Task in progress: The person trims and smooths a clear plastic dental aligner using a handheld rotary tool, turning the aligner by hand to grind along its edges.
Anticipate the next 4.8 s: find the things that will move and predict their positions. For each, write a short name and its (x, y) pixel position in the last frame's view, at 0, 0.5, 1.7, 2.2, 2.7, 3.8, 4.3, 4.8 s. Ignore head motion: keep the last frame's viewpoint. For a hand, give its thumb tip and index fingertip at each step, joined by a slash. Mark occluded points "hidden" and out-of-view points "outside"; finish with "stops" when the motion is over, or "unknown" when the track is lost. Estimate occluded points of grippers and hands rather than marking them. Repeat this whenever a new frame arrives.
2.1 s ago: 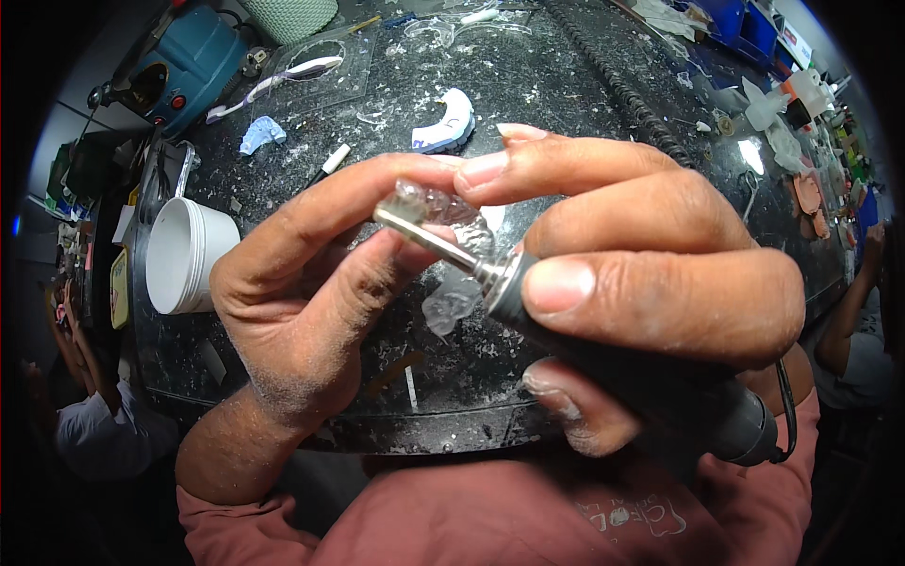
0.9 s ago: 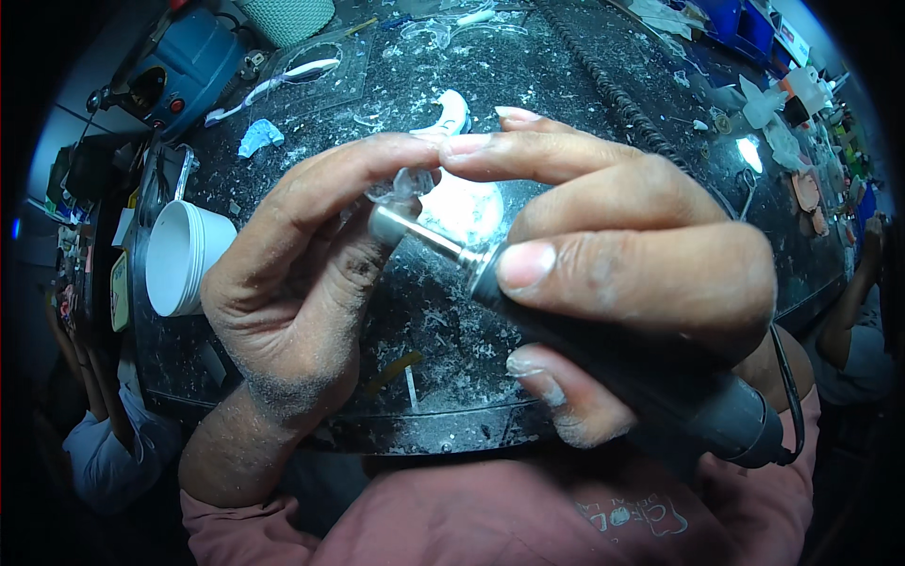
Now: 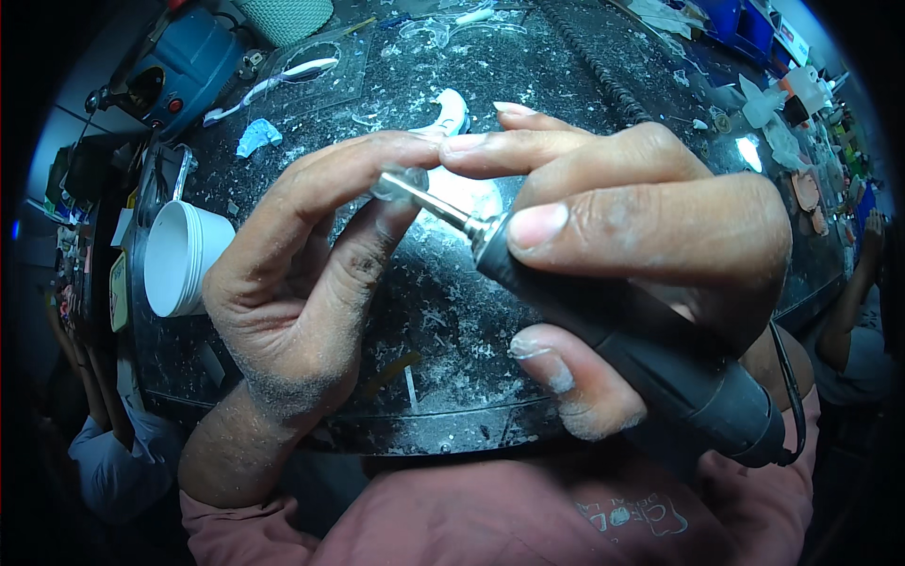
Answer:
clear plastic dental aligner: (410, 184) (427, 192) (476, 178) (476, 188) (497, 198) (472, 182) (459, 188) (471, 267)
gray handheld rotary tool: (622, 337) (625, 361) (672, 180) (672, 183) (657, 246) (682, 241) (689, 227) (652, 165)
left hand: (393, 250)/(400, 157) (404, 247)/(401, 168) (393, 217)/(421, 143) (402, 240)/(412, 153) (432, 239)/(433, 165) (397, 242)/(396, 193) (410, 217)/(408, 152) (455, 240)/(445, 171)
right hand: (527, 348)/(548, 208) (523, 350)/(532, 208) (523, 198)/(518, 84) (523, 206)/(524, 87) (503, 200)/(525, 56) (514, 194)/(566, 107) (523, 216)/(582, 46) (528, 212)/(496, 96)

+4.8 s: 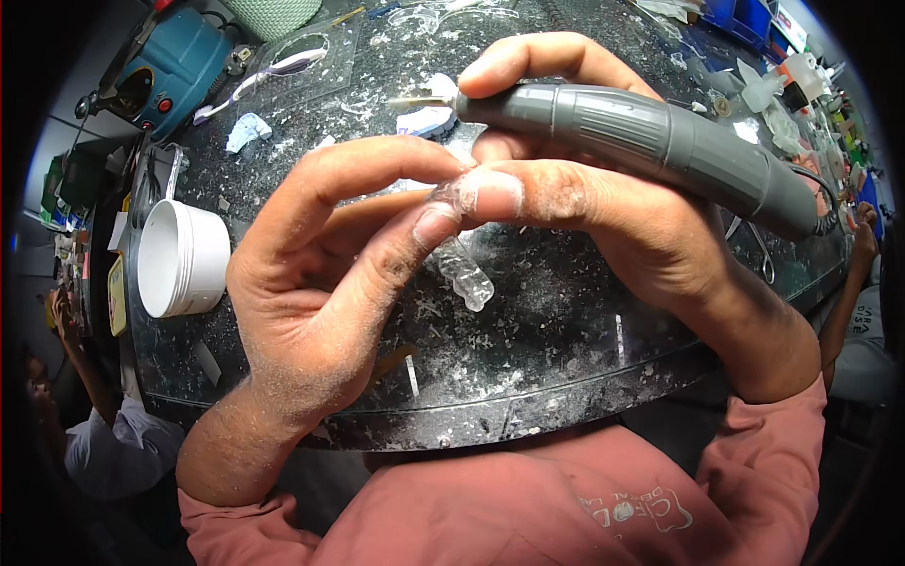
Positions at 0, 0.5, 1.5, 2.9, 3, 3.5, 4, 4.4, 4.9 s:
clear plastic dental aligner: (452, 255) (450, 249) (401, 189) (358, 176) (370, 174) (407, 156) (406, 163) (465, 181) (411, 161)
gray handheld rotary tool: (643, 137) (641, 147) (627, 313) outside outside outside (607, 64) (658, 167) (675, 267)
left hand: (435, 226)/(423, 155) (427, 228)/(412, 155) (398, 256)/(359, 171) (348, 143)/(414, 131) (346, 144)/(415, 126) (382, 140)/(428, 145) (385, 129)/(402, 142) (399, 160)/(438, 133) (358, 186)/(375, 149)
right hand: (508, 191)/(472, 74) (511, 189)/(467, 83) (529, 299)/(480, 173) outside outside outside (450, 59)/(460, 46) (521, 158)/(514, 97) (575, 237)/(592, 118)

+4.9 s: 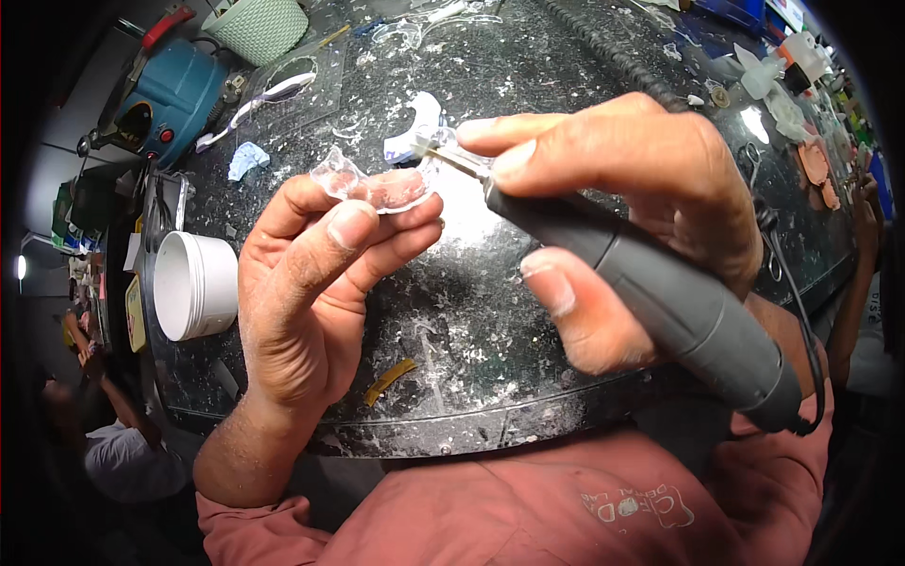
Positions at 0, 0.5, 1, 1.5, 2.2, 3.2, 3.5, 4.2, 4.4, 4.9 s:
clear plastic dental aligner: (393, 188) (400, 200) (411, 186) (391, 184) (403, 179) (406, 177) (454, 210) (435, 226) (436, 217) (448, 227)
gray handheld rotary tool: (651, 290) (596, 317) (599, 346) (597, 334) (637, 324) (602, 337) (677, 195) (652, 239) (649, 238) (622, 309)
left hand: (344, 218)/(359, 178) (383, 247)/(369, 192) (389, 267)/(355, 208) (392, 262)/(351, 215) (396, 244)/(359, 210) (409, 265)/(365, 207) (447, 282)/(414, 215) (405, 234)/(426, 213) (415, 219)/(422, 158) (428, 254)/(442, 168)
right hand: (552, 259)/(553, 141) (500, 316)/(471, 232) (502, 328)/(451, 253) (486, 295)/(435, 262) (501, 291)/(503, 262) (502, 383)/(484, 182) (518, 213)/(507, 64) (487, 258)/(498, 148) (487, 266)/(497, 150) (529, 296)/(518, 170)

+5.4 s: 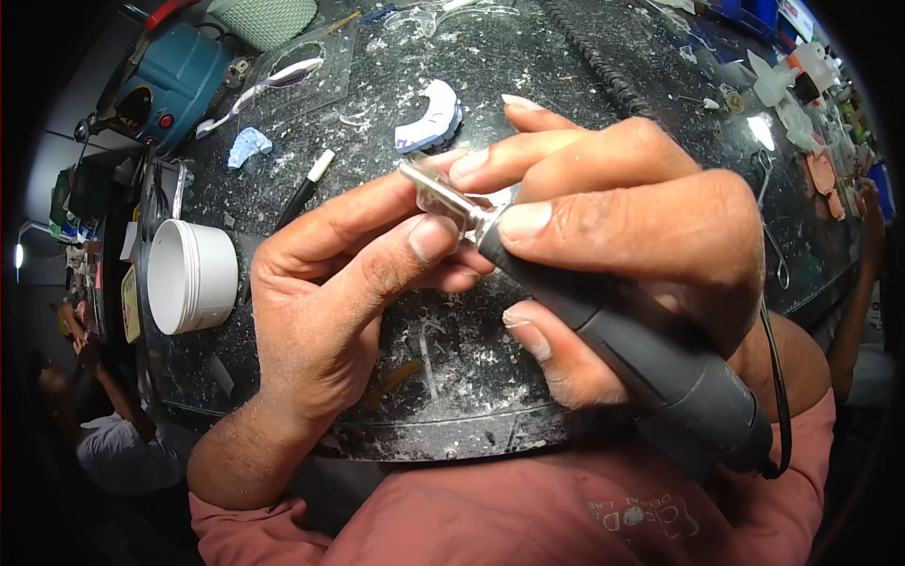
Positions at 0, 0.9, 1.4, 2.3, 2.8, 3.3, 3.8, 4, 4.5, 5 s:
clear plastic dental aligner: (445, 205) (416, 202) (428, 197) (379, 242) (402, 272) (431, 205) (423, 200) (436, 206) (430, 206) (423, 207)
gray handheld rotary tool: (629, 337) (640, 359) (654, 363) (662, 363) (669, 302) (690, 242) (643, 360) (638, 384) (638, 387) (644, 390)
left hand: (422, 249)/(442, 165) (406, 247)/(414, 170) (411, 254)/(418, 175) (403, 246)/(413, 185) (468, 276)/(472, 207) (391, 239)/(429, 151) (415, 257)/(425, 148) (410, 283)/(427, 156) (421, 286)/(420, 159) (427, 281)/(413, 162)
right hand: (512, 326)/(489, 288) (539, 354)/(515, 233) (540, 352)/(562, 246) (541, 339)/(537, 206) (523, 281)/(566, 183) (555, 210)/(550, 108) (517, 359)/(567, 253) (515, 359)/(543, 276) (505, 373)/(502, 297) (524, 382)/(519, 320)

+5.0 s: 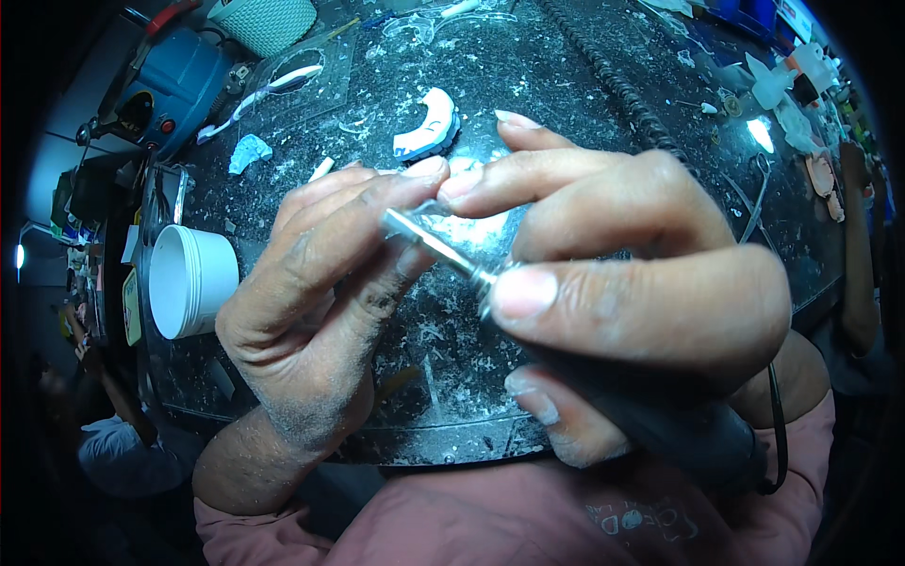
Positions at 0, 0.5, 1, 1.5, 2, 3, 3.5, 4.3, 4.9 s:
clear plastic dental aligner: (417, 219) (431, 216) (433, 224) (483, 285) (480, 258) (435, 207) stops
gray handheld rotary tool: (629, 396) (631, 388) (631, 394) (676, 299) (682, 241) (632, 313) (636, 315) (633, 328) (636, 319)
left hand: (422, 290)/(408, 175) (419, 294)/(427, 185) (415, 268)/(425, 164) (425, 278)/(462, 209) (448, 282)/(472, 211) (399, 238)/(423, 166) (384, 232)/(419, 170) (391, 229)/(427, 169) (381, 231)/(422, 169)
right hand: (515, 388)/(503, 331) (506, 363)/(518, 271) (511, 345)/(507, 275) (537, 272)/(573, 184) (552, 244)/(553, 99) (543, 291)/(550, 194) (519, 285)/(511, 192) (529, 267)/(542, 205) (541, 280)/(553, 251)

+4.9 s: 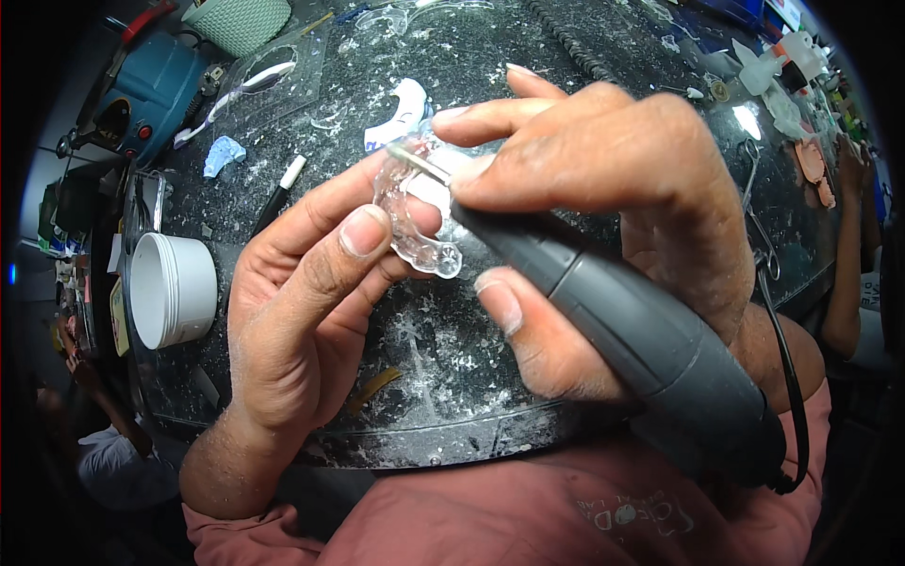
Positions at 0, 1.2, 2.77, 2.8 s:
clear plastic dental aligner: (400, 202) (395, 194) (406, 184) (406, 183)
gray handheld rotary tool: (622, 314) (611, 352) (610, 298) (612, 298)
left hand: (348, 229)/(392, 161) (357, 246)/(377, 158) (362, 232)/(399, 158) (362, 231)/(398, 157)
right hand: (517, 274)/(527, 243) (501, 300)/(488, 263) (500, 275)/(529, 204) (500, 266)/(543, 204)

